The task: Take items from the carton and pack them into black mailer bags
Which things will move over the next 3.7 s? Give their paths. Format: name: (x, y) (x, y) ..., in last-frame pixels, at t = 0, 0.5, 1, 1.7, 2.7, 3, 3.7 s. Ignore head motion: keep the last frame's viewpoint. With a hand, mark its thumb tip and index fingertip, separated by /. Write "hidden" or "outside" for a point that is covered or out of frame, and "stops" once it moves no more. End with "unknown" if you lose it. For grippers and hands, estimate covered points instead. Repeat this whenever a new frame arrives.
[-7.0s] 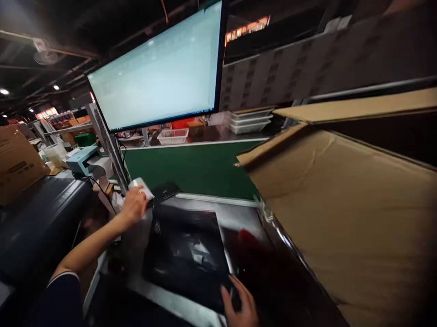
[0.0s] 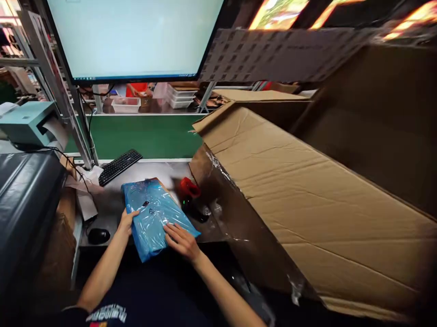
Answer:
blue plastic-wrapped package: (154, 216) (162, 193) (153, 204) (152, 200) (150, 202) stops
left hand: (142, 209)/(135, 204) (146, 194)/(145, 188) (142, 222)/(142, 207) (140, 206)/(139, 208) (132, 214)/(131, 203) (146, 203)/(146, 194) (145, 208)/(145, 200)
right hand: (169, 237)/(160, 238) (167, 213)/(163, 211) (170, 212)/(171, 210) (162, 215)/(159, 214) (159, 192)/(159, 187) (160, 191)/(159, 190) (160, 189)/(157, 192)

